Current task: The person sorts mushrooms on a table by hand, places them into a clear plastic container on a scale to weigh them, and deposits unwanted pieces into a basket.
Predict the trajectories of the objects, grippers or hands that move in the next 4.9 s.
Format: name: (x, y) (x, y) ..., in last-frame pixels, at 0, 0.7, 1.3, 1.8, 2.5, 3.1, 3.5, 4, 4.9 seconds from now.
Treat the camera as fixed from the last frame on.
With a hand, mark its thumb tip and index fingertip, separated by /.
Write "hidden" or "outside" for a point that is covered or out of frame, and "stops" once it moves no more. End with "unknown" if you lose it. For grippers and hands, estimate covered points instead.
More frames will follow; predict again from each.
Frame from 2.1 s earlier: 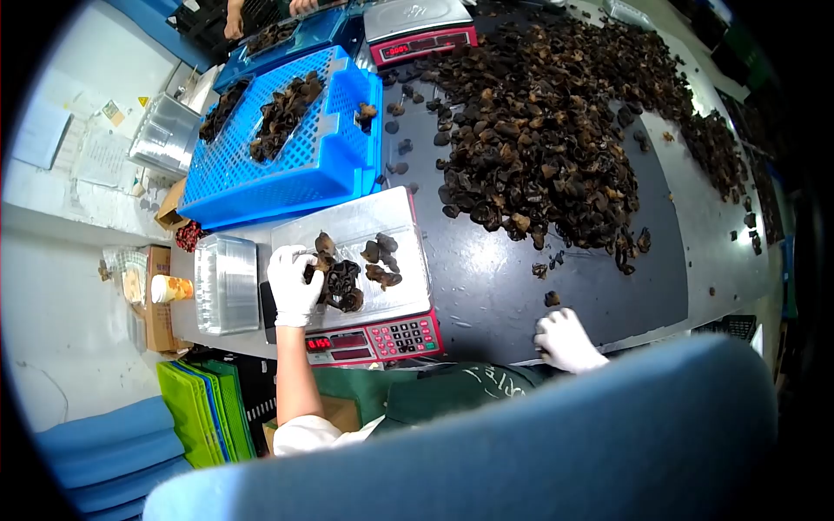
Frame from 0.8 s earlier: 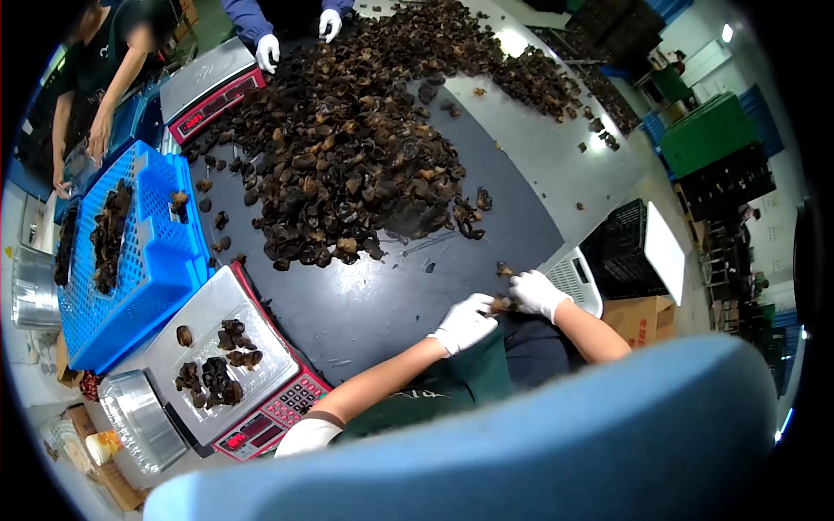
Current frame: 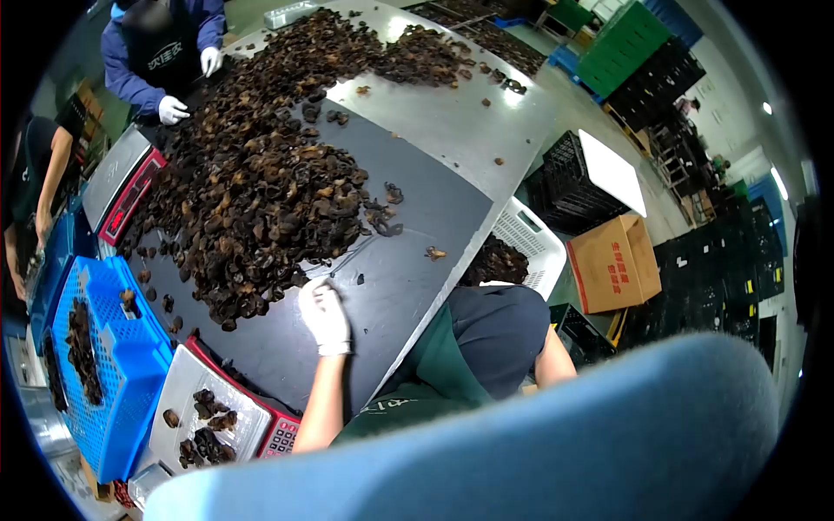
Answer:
white plastic basket: (515, 255) (515, 255) (497, 285) (502, 269) stops
clump of dark mushrooms: hidden hidden hidden hidden hidden (357, 297) (384, 277) hidden hidden
left hand: (330, 289)/(326, 278) (405, 358)/(404, 319) (404, 355)/(407, 322) (404, 356)/(402, 324) (319, 307)/(303, 289) (336, 354)/(319, 335) (326, 328)/(314, 313) (311, 293)/(307, 288) (334, 260)/(322, 242)
right hand: (483, 345)/(484, 347) (452, 396)/(454, 398) (456, 358)/(458, 360) (425, 259)/(421, 252) (344, 326)/(328, 317) (365, 311)/(347, 291) (390, 267)/(382, 267) (518, 258)/(507, 252) (386, 220)/(384, 197)

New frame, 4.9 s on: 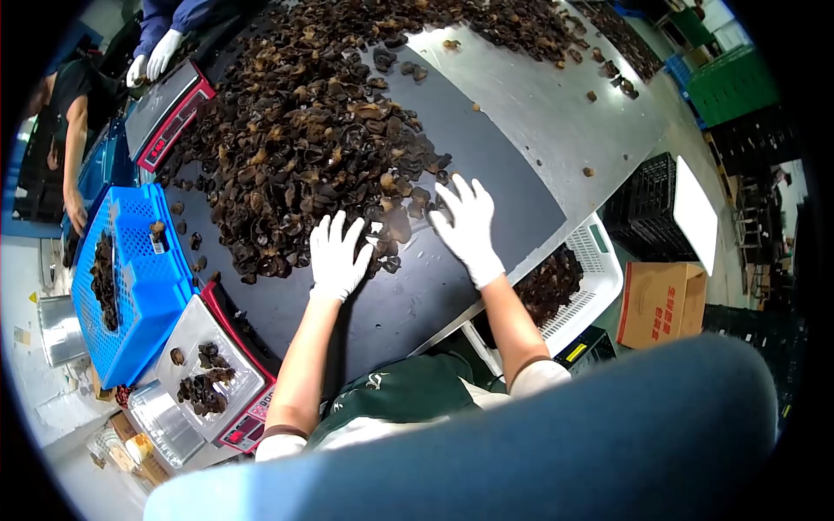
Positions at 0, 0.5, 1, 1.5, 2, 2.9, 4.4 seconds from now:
handful of dark mushrooms: hidden hidden hidden (356, 316) (356, 316) (356, 316) (373, 336)
handful of dark mushrooms: hidden hidden hidden (323, 332) (323, 332) (323, 332) (335, 356)
left hand: (367, 245)/(358, 222) (320, 325)/(312, 319) (317, 306)/(311, 286) (297, 337)/(282, 323) (284, 333)/(282, 322) (307, 332)/(290, 315) (356, 378)/(332, 340)
right hand: (437, 214)/(441, 188) (371, 305)/(353, 287) (346, 342)/(329, 327) (441, 197)/(435, 193) (419, 236)/(407, 241) (472, 236)/(423, 248) (386, 358)/(357, 323)

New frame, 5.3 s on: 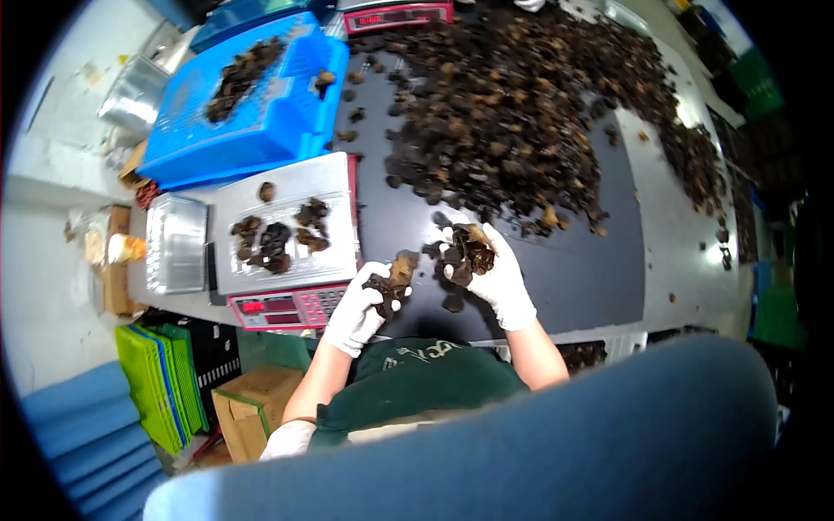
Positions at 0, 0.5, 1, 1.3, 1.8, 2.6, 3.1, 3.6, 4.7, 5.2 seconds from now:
handful of dark mushrooms: (468, 253) (282, 240) hidden hidden hidden hidden hidden hidden hidden hidden
handful of dark mushrooms: (392, 281) (254, 247) hidden hidden hidden hidden hidden hidden hidden hidden
small bunch of dark mushrooms: hidden (438, 258) (438, 258) (438, 258) (436, 257) (318, 259) (272, 242) hidden hidden hidden
left hand: (379, 296)/(384, 269) (266, 266)/(252, 229) (268, 188)/(265, 172) (265, 176)/(267, 174) (438, 268)/(439, 232) (315, 256)/(313, 244) (253, 240)/(251, 214) (195, 269)/(195, 253) (211, 250)/(207, 235) (210, 274)/(202, 262)
right hand: (487, 224)/(462, 222) (281, 270)/(267, 240) (458, 226)/(459, 212) (484, 250)/(490, 232) (485, 263)/(490, 254) (407, 219)/(400, 199) (298, 258)/(285, 212) (388, 237)/(380, 217) (398, 257)/(391, 240) (327, 273)/(308, 264)

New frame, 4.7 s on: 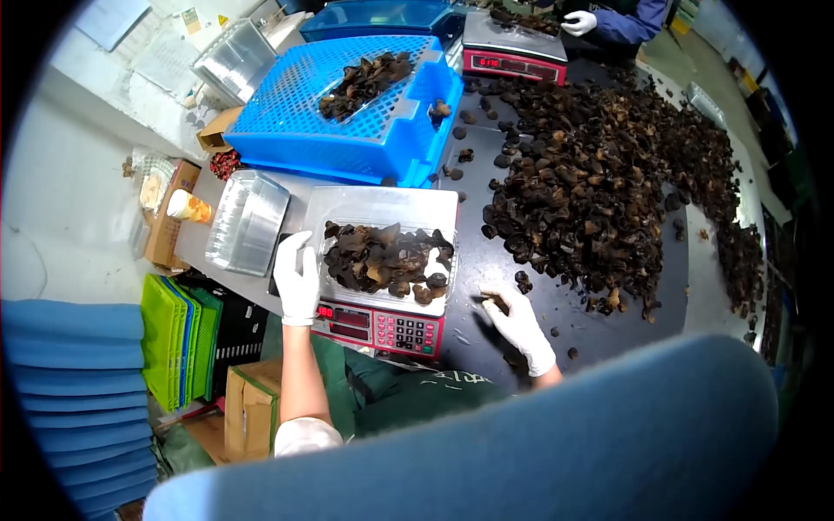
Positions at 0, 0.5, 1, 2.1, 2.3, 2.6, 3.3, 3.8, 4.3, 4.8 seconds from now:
clear plastic container: (387, 260) (387, 260) (387, 260) (387, 260) (387, 260) (387, 260) (387, 260) (393, 225) (389, 114) (343, 77)
left hand: (307, 248)/(307, 233) (295, 271)/(290, 256) (388, 295)/(380, 288) (508, 371)/(516, 367) (510, 364)/(514, 357) (445, 318)/(447, 304) (323, 258)/(319, 239) (328, 242)/(328, 234) (340, 154)/(337, 152) (297, 129)/(291, 125)
right hand: (484, 306)/(482, 289) (425, 307)/(409, 294) (564, 301)/(556, 293) (566, 353)/(570, 348) (548, 319)/(549, 315) (520, 290)/(519, 281) (521, 289)/(520, 278) (467, 237)/(463, 211) (447, 89)/(448, 85) (444, 136)/(435, 132)

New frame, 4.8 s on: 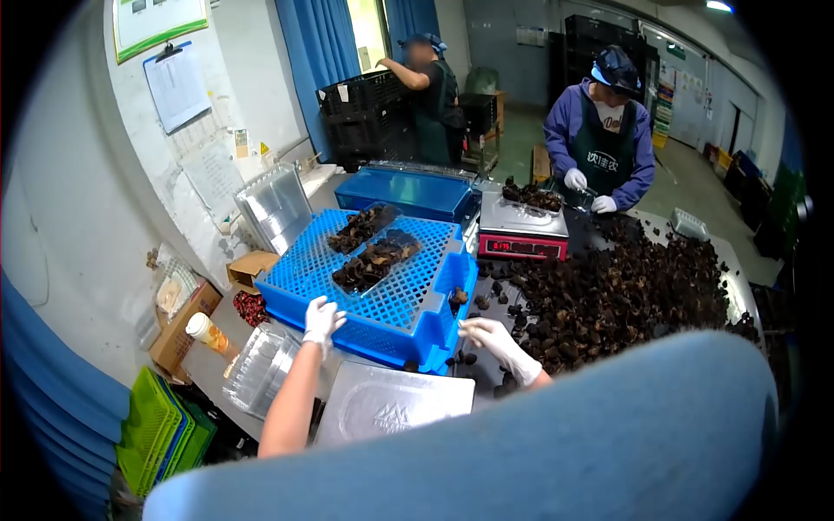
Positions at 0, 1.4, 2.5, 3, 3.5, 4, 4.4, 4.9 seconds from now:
left hand: (333, 303)/(326, 296) (375, 455)/(374, 441) (503, 505)/(512, 493) (519, 464)/(523, 457) (524, 451)/(527, 445) (517, 466)/(515, 467) (592, 500)/(604, 489) (519, 471)/(522, 457)
right hand: (467, 330)/(458, 325) (534, 489)/(529, 480) (548, 519)/(547, 511) (557, 463)/(557, 453) (685, 502)/(662, 515) outside/(556, 518) (618, 509)/outside (594, 489)/(597, 475)

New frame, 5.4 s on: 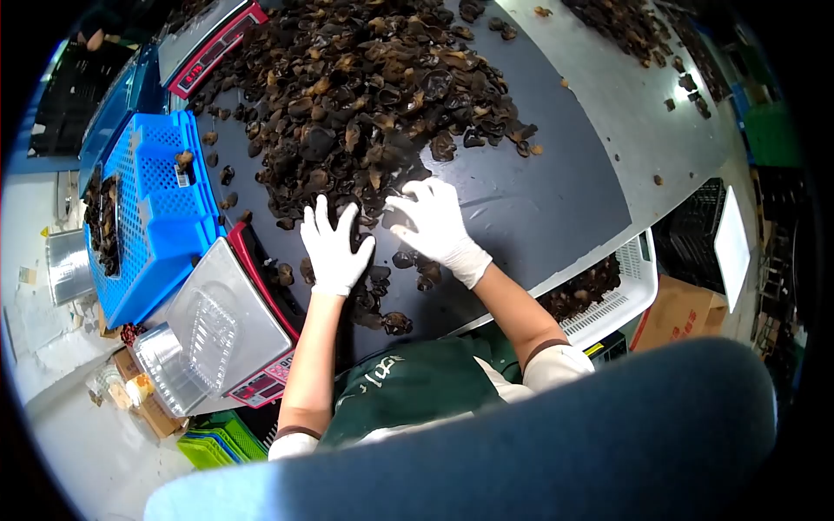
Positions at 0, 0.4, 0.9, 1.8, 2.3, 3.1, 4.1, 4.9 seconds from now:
handful of dark mushrooms: hidden hidden hidden (358, 278) (410, 259) (439, 235) (400, 257) (380, 257)
small bunch of dark mushrooms: hidden hidden hidden hidden (347, 274) (355, 246) (337, 287) (331, 312)
left hand: (369, 239)/(353, 206) (327, 257)/(311, 239) (363, 301)/(358, 283) (357, 331)/(324, 297) (365, 314)/(322, 279) (352, 252)/(344, 236) (318, 274)/(333, 267) (312, 292)/(322, 300)
right hand: (399, 224)/(394, 202) (550, 229)/(512, 247) (381, 309)/(365, 282) (366, 326)/(346, 311) (421, 267)/(414, 249) (443, 210)/(432, 209) (409, 221)/(384, 230) (406, 214)/(362, 225)

